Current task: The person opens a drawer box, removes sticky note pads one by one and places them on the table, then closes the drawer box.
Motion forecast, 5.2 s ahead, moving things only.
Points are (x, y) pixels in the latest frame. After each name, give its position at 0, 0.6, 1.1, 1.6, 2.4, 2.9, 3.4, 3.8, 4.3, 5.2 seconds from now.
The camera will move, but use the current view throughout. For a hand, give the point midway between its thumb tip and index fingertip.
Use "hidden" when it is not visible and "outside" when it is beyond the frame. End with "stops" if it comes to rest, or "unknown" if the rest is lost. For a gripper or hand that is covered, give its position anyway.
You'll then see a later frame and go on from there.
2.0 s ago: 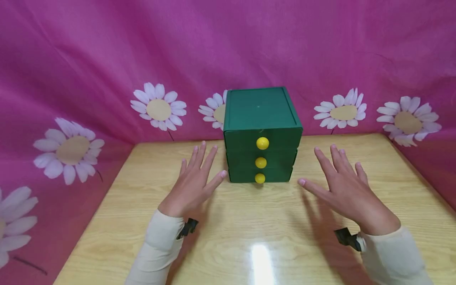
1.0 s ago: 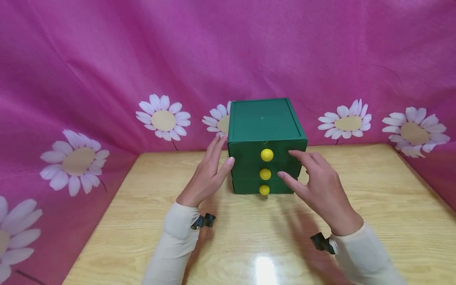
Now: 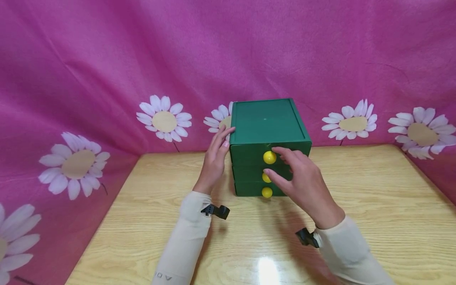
green drawer with yellow knob: (269, 153) (269, 153) (269, 153) (270, 154) (273, 154) (273, 156) (273, 157) (273, 158) (274, 160) (275, 162)
right hand: (270, 161) (267, 160) (268, 159) (269, 160) (271, 160) (271, 161) (271, 163) (271, 165) (270, 167) (272, 172)

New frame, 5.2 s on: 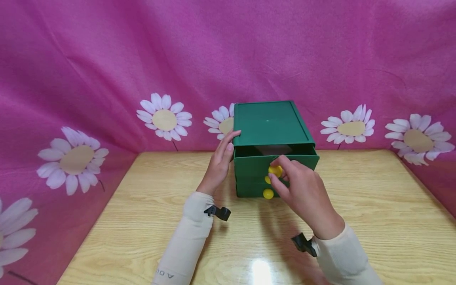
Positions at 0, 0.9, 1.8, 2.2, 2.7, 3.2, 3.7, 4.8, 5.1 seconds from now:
green drawer with yellow knob: (275, 162) (275, 164) (276, 166) (276, 167) (277, 168) (278, 170) (278, 171) (279, 175) (279, 176)
right hand: (271, 172) (272, 175) (272, 180) (272, 182) (273, 186) (273, 188) (273, 192) (275, 201) (275, 203)

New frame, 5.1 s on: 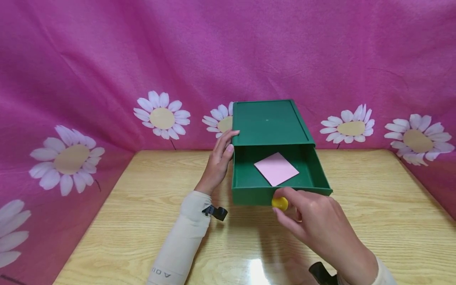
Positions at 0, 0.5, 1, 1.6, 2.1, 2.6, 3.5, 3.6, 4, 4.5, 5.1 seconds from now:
right hand: (275, 205) (276, 208) (275, 212) (278, 216) (277, 216) (283, 208) (295, 181) (293, 179) (285, 177) (279, 180) (276, 183)

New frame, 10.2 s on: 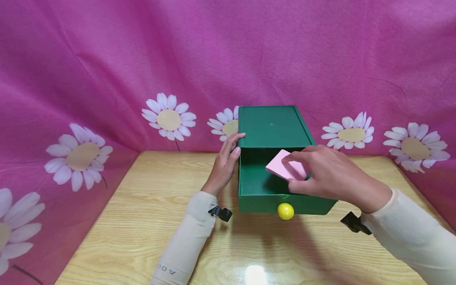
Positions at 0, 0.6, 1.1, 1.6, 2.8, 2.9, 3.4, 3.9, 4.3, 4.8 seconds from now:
pink sticky note pad: (287, 166) (300, 165) (311, 166) (326, 166) (352, 167) (353, 168) (355, 172) (356, 174) (355, 176) (354, 179)
right hand: (292, 174) (303, 174) (312, 174) (324, 171) (349, 171) (349, 171) (350, 174) (349, 175) (348, 178) (347, 181)

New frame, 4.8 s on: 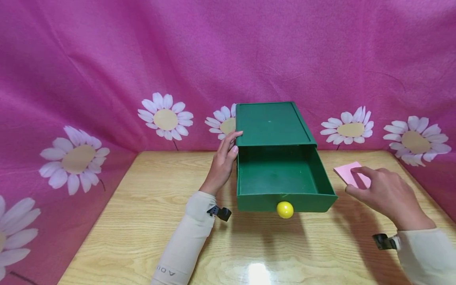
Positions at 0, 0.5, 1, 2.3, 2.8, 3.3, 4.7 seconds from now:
pink sticky note pad: (353, 175) (351, 178) (350, 182) (353, 185) (354, 186) (355, 189) (353, 195)
right hand: (347, 178) (344, 180) (344, 183) (348, 186) (349, 187) (351, 190) (349, 197)

